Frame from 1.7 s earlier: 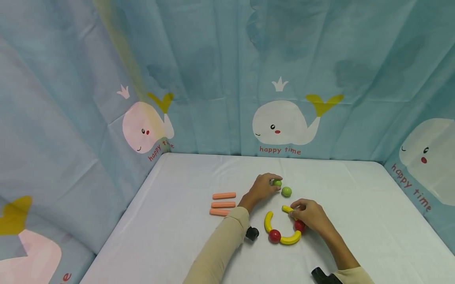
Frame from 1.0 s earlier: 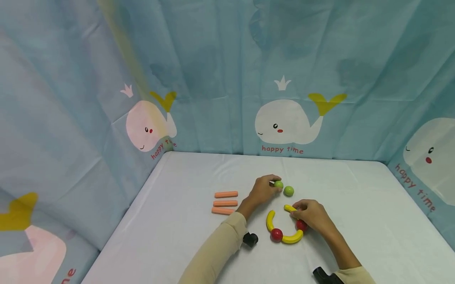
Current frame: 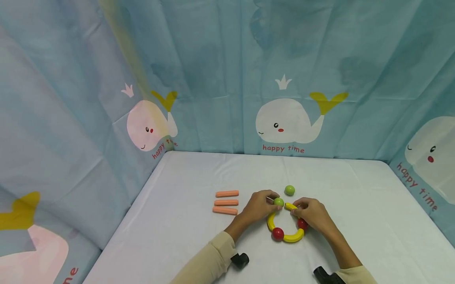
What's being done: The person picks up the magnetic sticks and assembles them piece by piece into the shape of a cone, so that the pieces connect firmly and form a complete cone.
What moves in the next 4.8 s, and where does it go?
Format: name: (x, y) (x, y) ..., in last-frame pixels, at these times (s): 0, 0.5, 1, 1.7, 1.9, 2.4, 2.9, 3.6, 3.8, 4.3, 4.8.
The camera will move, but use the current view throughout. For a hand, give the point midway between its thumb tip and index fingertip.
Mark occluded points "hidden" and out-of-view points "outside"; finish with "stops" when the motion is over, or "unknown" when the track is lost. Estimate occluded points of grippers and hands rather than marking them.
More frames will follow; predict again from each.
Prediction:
green magnetic ball: (279, 203) (279, 204) (279, 205) (279, 205) (278, 206) (279, 205) (279, 205) (280, 206) (284, 207) (293, 212) (298, 216)
left hand: (278, 204) (278, 206) (278, 206) (268, 216) (268, 218) (267, 216) (269, 215) (275, 231) (271, 228) (264, 215) (269, 207)
right hand: (290, 211) (289, 210) (289, 211) (289, 211) (289, 211) (288, 212) (288, 211) (276, 207) (279, 207) (288, 213) (294, 218)

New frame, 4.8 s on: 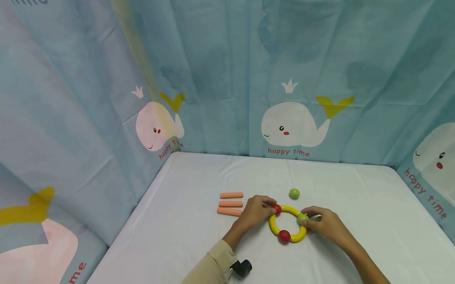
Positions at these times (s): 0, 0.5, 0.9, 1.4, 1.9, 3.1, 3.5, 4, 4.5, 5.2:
orange magnetic stick: (232, 195) (232, 195) (232, 195) (232, 195) (232, 195) (235, 181) (240, 180) (249, 183) (269, 189) (278, 193)
left hand: (273, 209) (275, 206) (270, 201) (235, 190) (222, 195) (229, 185) (234, 183) (247, 187) (267, 193) (276, 198)

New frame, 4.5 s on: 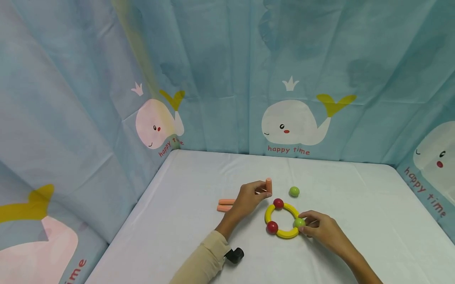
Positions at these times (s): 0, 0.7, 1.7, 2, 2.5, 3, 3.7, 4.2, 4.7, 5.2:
yellow magnetic ring with red balls: (283, 221) (281, 219) (282, 217) (286, 216) (293, 216) (292, 216) (285, 213) (282, 211) stops
green magnetic ball: (299, 223) (297, 222) (299, 220) (303, 220) (309, 222) (307, 224) (295, 225) (289, 225) stops
orange magnetic stick: (269, 187) (278, 192) (280, 191) (286, 190) (293, 189) stops
orange magnetic stick: (227, 201) (227, 201) (227, 201) (227, 201) (232, 201) (234, 188) (250, 192) (262, 189) (271, 192) (272, 193)
left hand: (267, 191) (276, 196) (245, 198) (231, 199) (226, 202) (229, 191) (247, 196) (260, 195) (269, 195) (268, 198)
right hand: (296, 226) (293, 224) (294, 222) (299, 223) (305, 223) (302, 225) (292, 228) (288, 228) stops

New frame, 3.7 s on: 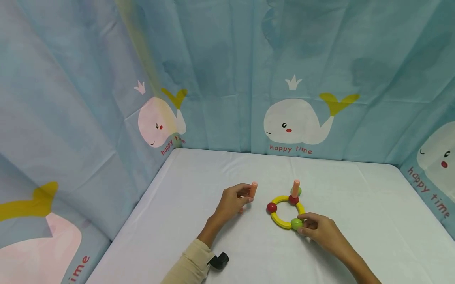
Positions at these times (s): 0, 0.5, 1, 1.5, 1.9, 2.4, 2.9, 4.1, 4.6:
green magnetic ball: (296, 224) (290, 224) (289, 224) (289, 224) (288, 224) (288, 224) (287, 224) (269, 217) (268, 213)
orange magnetic stick: (296, 189) (295, 189) (295, 189) (295, 189) (295, 190) (295, 189) (295, 191) (301, 211) (295, 214)
orange magnetic stick: (252, 191) (264, 188) (273, 191) (274, 192) (275, 193) (274, 192) (274, 192) (287, 192) (291, 193)
left hand: (249, 195) (262, 194) (270, 194) (270, 197) (264, 198) (261, 204) (265, 204) (279, 197) (284, 197)
right hand: (294, 227) (290, 228) (288, 228) (288, 228) (289, 224) (296, 205) (293, 204) (295, 224) (289, 229)

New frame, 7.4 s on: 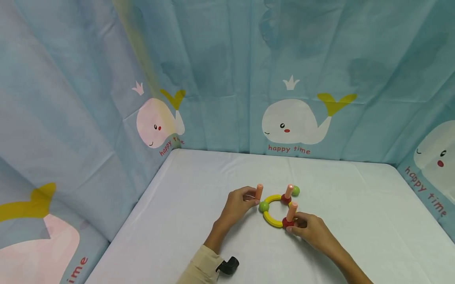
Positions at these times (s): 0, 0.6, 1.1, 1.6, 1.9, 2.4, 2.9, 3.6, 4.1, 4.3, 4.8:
green magnetic ball: (296, 191) (296, 191) (296, 191) (296, 191) (296, 190) (296, 195) (298, 192) (296, 181) (289, 182) (287, 184) (280, 186)
orange magnetic stick: (259, 192) (269, 195) (268, 195) (268, 196) (269, 196) (268, 196) (269, 196) stops
left hand: (256, 199) (265, 200) (265, 201) (266, 202) (267, 201) (267, 200) (268, 194) (269, 194) (270, 195) stops
right hand: (285, 226) (285, 226) (292, 216) (294, 193) (291, 193) (291, 196) (294, 193) (293, 182) (286, 184) (285, 185) (277, 188)

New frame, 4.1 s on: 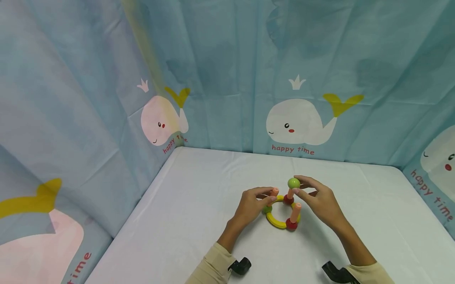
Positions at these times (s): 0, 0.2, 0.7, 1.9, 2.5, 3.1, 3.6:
green magnetic ball: (294, 183) (292, 185) (284, 186) stops
orange magnetic stick: (296, 212) (295, 213) (295, 214) (295, 213) (293, 204) stops
right hand: (290, 184) (289, 185) (281, 188) (289, 219) (288, 210) stops

